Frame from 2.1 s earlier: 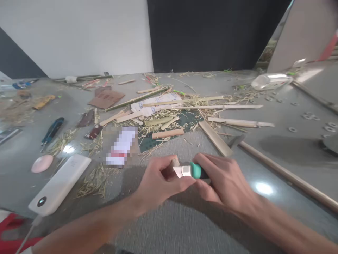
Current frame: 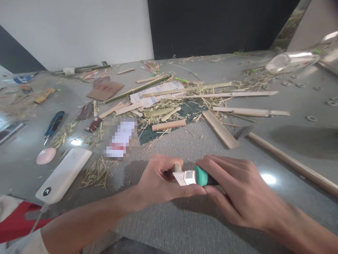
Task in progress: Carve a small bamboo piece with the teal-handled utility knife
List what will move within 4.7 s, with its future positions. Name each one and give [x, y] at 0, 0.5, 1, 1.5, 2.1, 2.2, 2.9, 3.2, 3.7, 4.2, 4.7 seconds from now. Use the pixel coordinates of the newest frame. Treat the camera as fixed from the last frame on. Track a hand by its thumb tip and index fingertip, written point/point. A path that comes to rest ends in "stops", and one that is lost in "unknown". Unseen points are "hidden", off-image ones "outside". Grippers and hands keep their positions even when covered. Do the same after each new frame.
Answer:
teal-handled utility knife: [201, 176] [204, 173] [202, 175] [204, 175] [202, 180] [201, 180] [204, 184] [210, 156] [211, 159] [202, 167] [203, 163]
small bamboo piece: [176, 169] [178, 167] [179, 169] [178, 171] [178, 175] [179, 175] [180, 179] [173, 169] [181, 160] [186, 158] [183, 153]
left hand: [214, 199]/[166, 181] [212, 197]/[170, 180] [214, 197]/[173, 184] [214, 197]/[175, 191] [214, 204]/[172, 189] [215, 207]/[174, 190] [221, 220]/[174, 197] [196, 175]/[163, 179] [191, 163]/[188, 174] [200, 176]/[184, 173] [193, 167]/[194, 165]
right hand: [203, 185]/[201, 179] [208, 180]/[204, 175] [205, 184]/[200, 175] [206, 185]/[202, 173] [204, 190]/[199, 179] [204, 190]/[199, 179] [208, 197]/[200, 178] [211, 163]/[212, 158] [211, 166]/[208, 159] [204, 174]/[204, 167] [205, 169]/[204, 162]

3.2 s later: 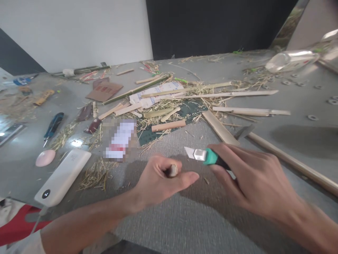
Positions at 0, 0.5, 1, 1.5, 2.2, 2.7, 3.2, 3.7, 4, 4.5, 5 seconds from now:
teal-handled utility knife: [210, 157] [211, 160] [202, 168] [203, 164] [203, 165] [202, 170] [208, 160] [201, 172] [201, 173] [201, 175] [202, 176]
small bamboo piece: [173, 171] [181, 161] [185, 159] [182, 154] [183, 155] [180, 162] [170, 163] [177, 162] [177, 164] [177, 166] [179, 170]
left hand: [196, 176]/[162, 180] [190, 165]/[188, 175] [199, 178]/[184, 175] [193, 168]/[194, 166] [197, 174]/[185, 171] [201, 183]/[174, 178] [196, 169]/[167, 174] [200, 185]/[174, 176] [204, 188]/[173, 179] [206, 194]/[173, 181] [208, 195]/[172, 184]
right hand: [211, 164]/[212, 159] [211, 167]/[208, 160] [204, 175]/[204, 168] [204, 171]/[204, 163] [204, 171]/[204, 163] [204, 178]/[202, 168] [207, 166]/[207, 158] [203, 179]/[204, 174] [202, 181]/[201, 172] [203, 183]/[198, 170] [204, 185]/[197, 171]

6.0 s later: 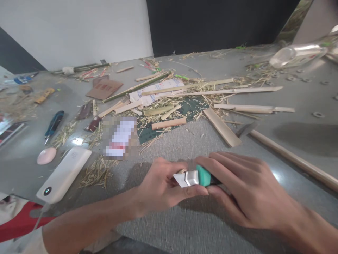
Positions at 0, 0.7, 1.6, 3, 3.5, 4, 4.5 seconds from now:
teal-handled utility knife: [204, 176] [216, 160] [204, 168] [203, 171] [207, 158] [210, 151] [207, 153]
small bamboo piece: [179, 174] [172, 169] [181, 159] [178, 162] [176, 152] [170, 159] [174, 162]
left hand: [207, 193]/[181, 190] [196, 174]/[166, 181] [197, 181]/[181, 174] [205, 184]/[172, 179] [185, 156]/[175, 170] [172, 140]/[172, 136] [178, 144]/[180, 147]
right hand: [207, 188]/[199, 170] [215, 167]/[210, 153] [206, 174]/[205, 167] [204, 180]/[201, 167] [208, 167]/[204, 156] [211, 159]/[208, 152] [208, 161]/[204, 154]

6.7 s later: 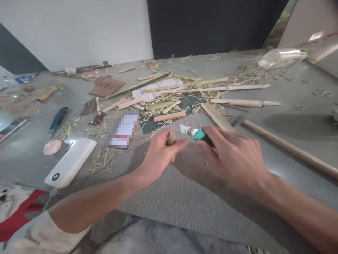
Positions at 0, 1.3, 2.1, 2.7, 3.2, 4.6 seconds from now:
teal-handled utility knife: [199, 135] [204, 130] [208, 132] [205, 145] [196, 146] [200, 107]
small bamboo piece: [172, 145] [177, 144] [179, 141] [181, 146] [179, 156] [179, 70]
left hand: [191, 138]/[170, 147] [179, 129]/[187, 132] [179, 130]/[179, 130] [184, 137]/[186, 140] [184, 153]/[184, 153] [183, 49]/[187, 53]
right hand: [201, 141]/[205, 136] [202, 136]/[205, 141] [201, 137]/[204, 131] [196, 152]/[207, 146] [186, 156]/[199, 145] [196, 108]/[197, 105]

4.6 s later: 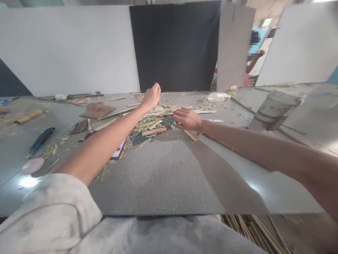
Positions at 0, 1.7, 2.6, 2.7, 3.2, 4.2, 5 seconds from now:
teal-handled utility knife: [175, 123] [189, 94] [191, 143] [189, 145] [183, 151] [183, 150] [182, 153]
small bamboo piece: [159, 99] [158, 99] [168, 150] [170, 152] stops
left hand: [161, 89]/[163, 91] [165, 93]/[162, 93] [174, 131]/[172, 144] [176, 134]/[173, 147] [179, 139]/[174, 150] [178, 136]/[168, 147] [180, 138]/[168, 148]
right hand: [172, 123]/[173, 122] [186, 97]/[191, 94] [184, 140]/[192, 145] [184, 144]/[189, 147] [183, 151]/[182, 149] [184, 151]/[188, 151] [187, 154]/[189, 155]

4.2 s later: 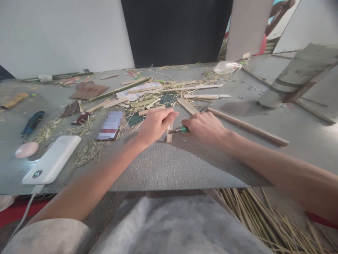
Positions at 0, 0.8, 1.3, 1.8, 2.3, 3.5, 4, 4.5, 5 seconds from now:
teal-handled utility knife: [184, 129] [183, 132] [183, 134] [183, 134] [184, 135] [193, 128] [189, 129] [191, 129] [183, 134]
small bamboo piece: [170, 130] [170, 130] [170, 130] [169, 130] [169, 131] [159, 120] [161, 126] [164, 131] [163, 136]
left hand: [178, 112]/[167, 125] [180, 114]/[166, 126] [180, 113]/[167, 125] [179, 114]/[167, 126] [181, 114]/[168, 126] [160, 92]/[154, 115] [153, 103]/[161, 118] [167, 130]/[176, 137] [168, 135]/[170, 146]
right hand: [185, 130]/[190, 130] [188, 133]/[191, 133] [191, 133]/[194, 135] [192, 132]/[195, 136] [194, 132]/[195, 138] [195, 129]/[198, 131] [168, 143]/[178, 147] [174, 139]/[181, 137] [181, 139]/[180, 136]

